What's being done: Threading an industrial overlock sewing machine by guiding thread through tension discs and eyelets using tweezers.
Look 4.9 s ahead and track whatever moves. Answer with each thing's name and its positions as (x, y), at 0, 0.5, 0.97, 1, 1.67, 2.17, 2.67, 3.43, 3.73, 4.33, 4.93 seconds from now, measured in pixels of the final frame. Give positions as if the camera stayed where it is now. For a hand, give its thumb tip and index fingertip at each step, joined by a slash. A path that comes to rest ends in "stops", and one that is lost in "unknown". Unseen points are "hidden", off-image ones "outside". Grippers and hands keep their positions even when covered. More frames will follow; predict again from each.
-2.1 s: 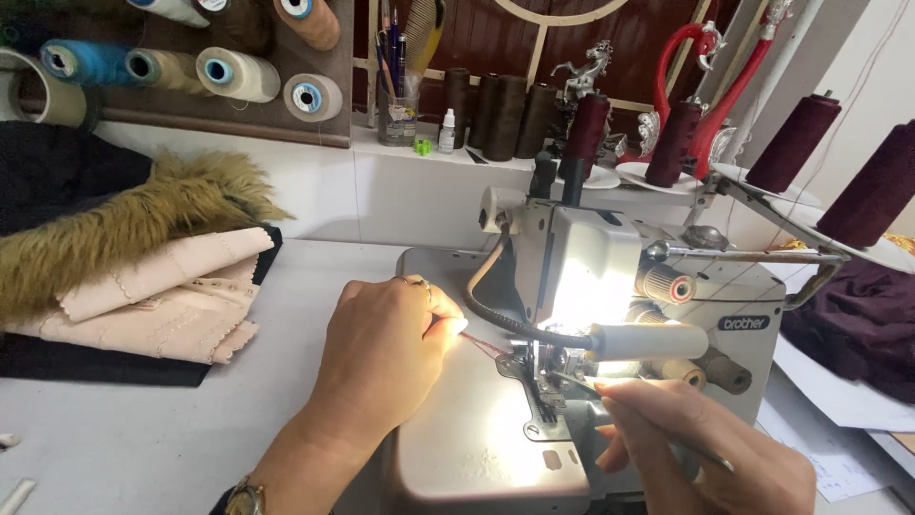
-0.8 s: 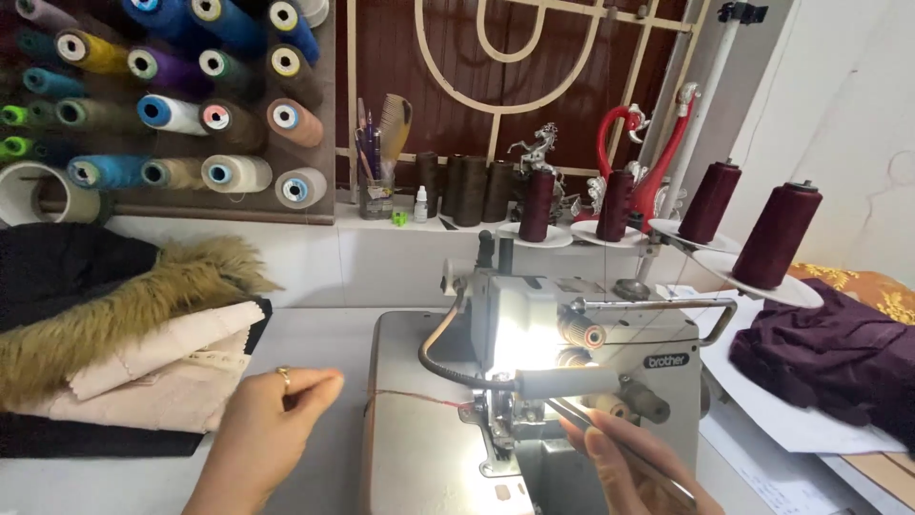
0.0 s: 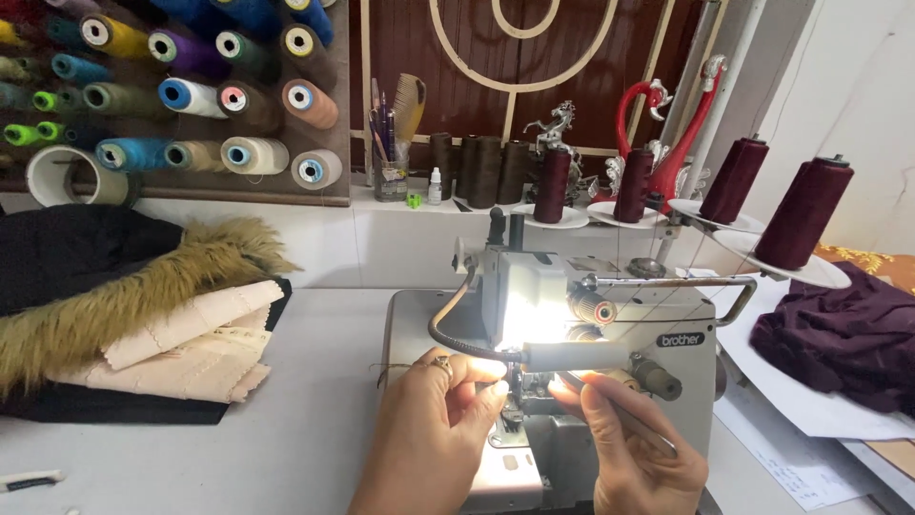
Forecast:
metal tweezers: (615, 412) (629, 409) (702, 431) (696, 440) (621, 438) (751, 511) outside outside stops
red and blue thread snips: hidden hidden hidden hidden hidden outside outside outside outside (525, 400) (583, 441)
single maroon thread strand: (505, 383) (520, 377) (537, 423) (537, 425) (530, 414) (540, 402) (540, 406) (514, 391) (503, 387) (502, 389) (553, 447)
left hand: (496, 392)/(494, 401) (506, 382)/(470, 413) (520, 421)/(520, 442) (523, 424)/(522, 443) (520, 410)/(514, 443) (537, 406)/(530, 422) (532, 411)/(541, 438) (508, 393)/(506, 417) (494, 388)/(501, 409) (494, 385)/(497, 409) (552, 450)/(541, 469)
right hand: (587, 390)/(588, 382) (610, 397)/(601, 393) (688, 406)/(652, 423) (680, 402)/(645, 423) (544, 420)/(542, 431) (659, 475)/(634, 496) outside unknown

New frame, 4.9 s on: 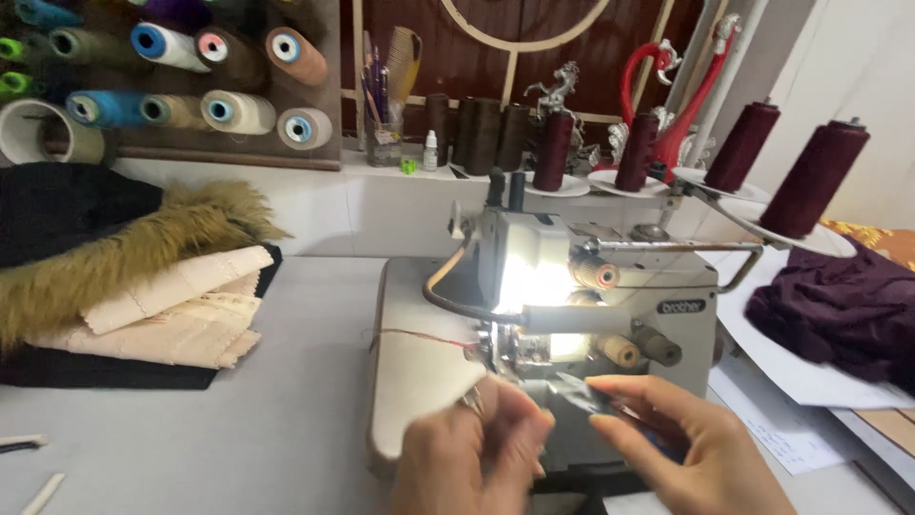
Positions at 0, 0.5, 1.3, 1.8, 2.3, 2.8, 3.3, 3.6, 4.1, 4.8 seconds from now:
red and blue thread snips: hidden outside outside outside (755, 511) outside outside hidden hidden hidden
single maroon thread strand: (546, 415) (581, 494) (599, 480) (590, 470) (568, 475) (585, 476) (606, 476) (622, 477) (533, 418) (517, 422)
left hand: (545, 418)/(533, 437) (590, 512)/outside (595, 456)/(562, 478) (565, 445)/(549, 474) (561, 443)/(548, 476) (563, 442)/(550, 475) (603, 464)/(579, 470) (622, 483)/(616, 489) (529, 417)/(521, 416) (519, 416)/(502, 431)
right hand: (602, 427)/(588, 393) (579, 479)/(579, 497) (597, 495)/(603, 508) (616, 501)/(590, 473) (620, 495)/(613, 493) outside outside (630, 492)/(606, 416) (549, 465)/(552, 388) (528, 437)/(518, 425)

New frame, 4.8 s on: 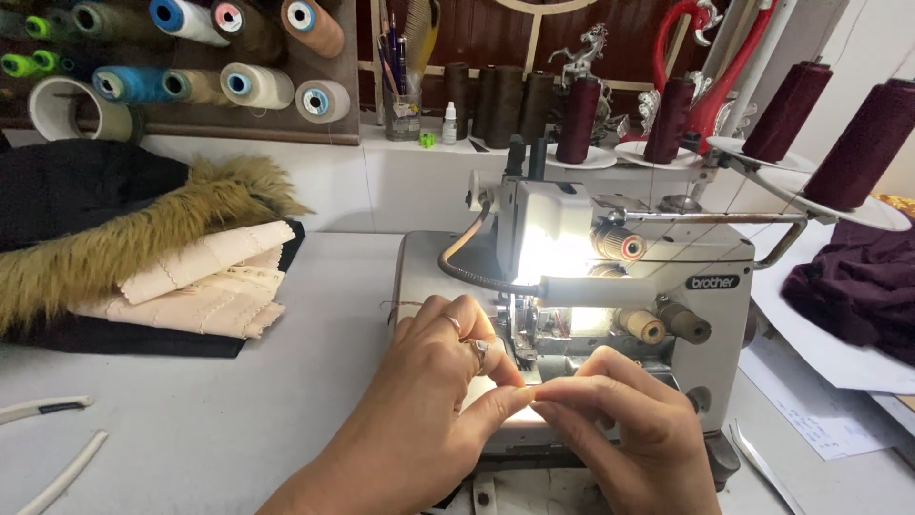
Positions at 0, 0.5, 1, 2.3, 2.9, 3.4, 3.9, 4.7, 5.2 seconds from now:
metal tweezers: (765, 469) (765, 469) (765, 469) (765, 469) (777, 483) (756, 458) (732, 429) (641, 379) (634, 375)
single maroon thread strand: (532, 393) (539, 391) (555, 409) (529, 363) (497, 365) (524, 359) (523, 353) (514, 347) (513, 345)
left hand: (534, 388)/(517, 403) (500, 390)/(503, 382) (544, 441)/(532, 399) (524, 365)/(481, 399) (495, 364)/(476, 394) (514, 362)/(478, 389) (511, 359)/(480, 388) (501, 355)/(451, 374) (499, 354)/(446, 372)
right hand: (544, 409)/(533, 397) (549, 397)/(543, 406) (561, 412)/(561, 421) (583, 405)/(572, 371) (779, 493)/(800, 498) unknown

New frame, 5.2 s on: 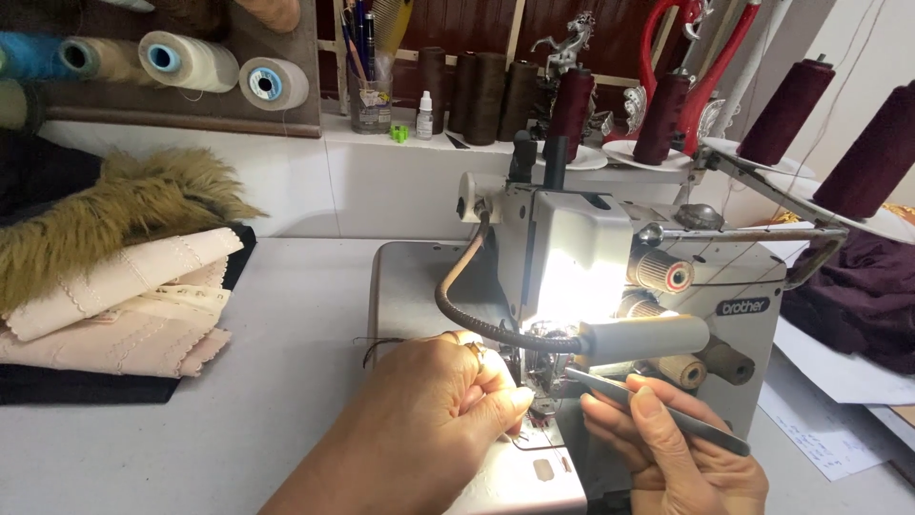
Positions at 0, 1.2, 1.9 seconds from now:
metal tweezers: (658, 411) (645, 447) (628, 454)
left hand: (513, 402)/(450, 433) (517, 389)/(494, 448) (518, 394)/(501, 447)
right hand: (641, 400)/(639, 387) (661, 464)/(642, 431) (640, 482)/(625, 447)

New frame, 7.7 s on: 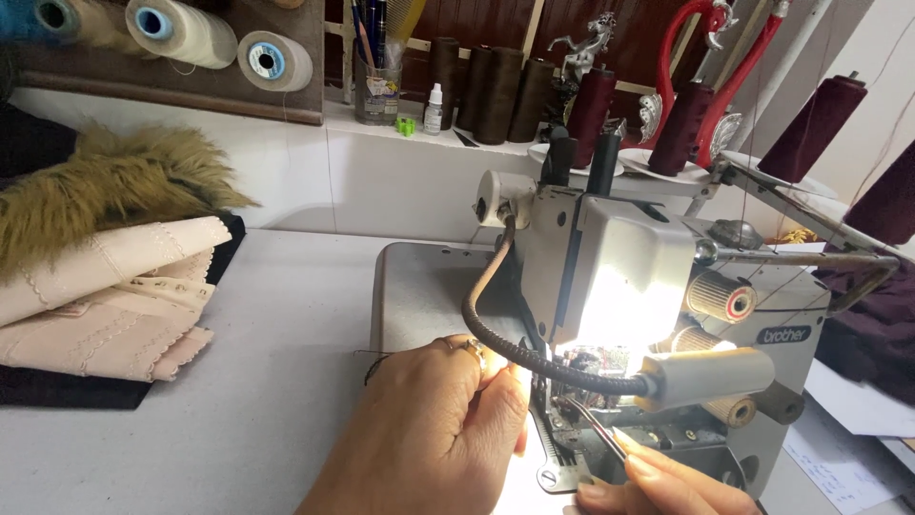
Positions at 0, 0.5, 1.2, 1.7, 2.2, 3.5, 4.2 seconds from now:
metal tweezers: hidden hidden (700, 453) (698, 455) (690, 452) (626, 448) (591, 430)

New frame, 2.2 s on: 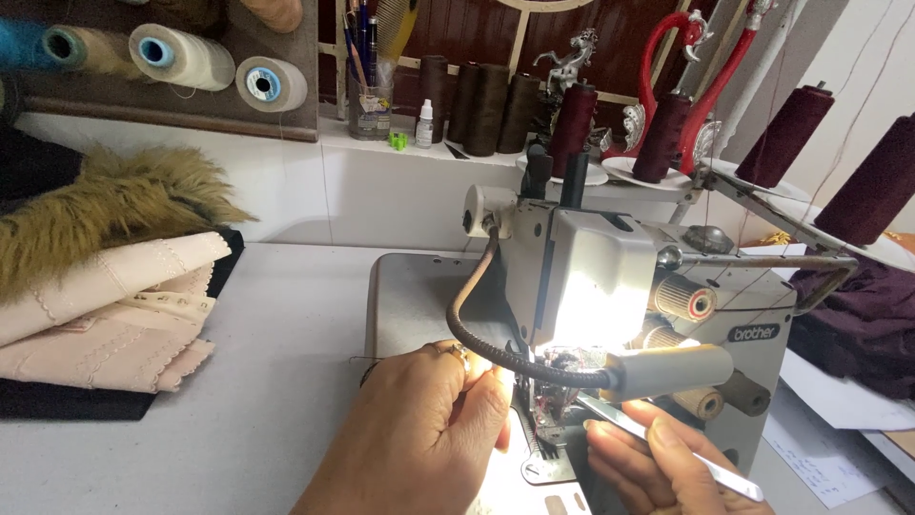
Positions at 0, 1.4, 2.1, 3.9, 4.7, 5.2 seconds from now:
metal tweezers: (666, 446) (602, 443) (566, 425) (661, 447) (645, 454) (628, 456)
bunch of maroon thread tails: (369, 359) (369, 359) (369, 359) (369, 359) (456, 379) (423, 370)
single maroon thread strand: (516, 381) (518, 380) (518, 381) (548, 501) hidden hidden
left hand: (490, 381)/(483, 456) (495, 380)/(486, 461) (490, 381)/(486, 456) (547, 504)/(531, 505) (406, 375)/(399, 390) (509, 503)/(497, 504)
right hand: (653, 427)/(628, 412) outside/(604, 463) outside/(566, 459) (684, 458)/(663, 429) (686, 493)/(673, 447) (672, 495)/(661, 455)

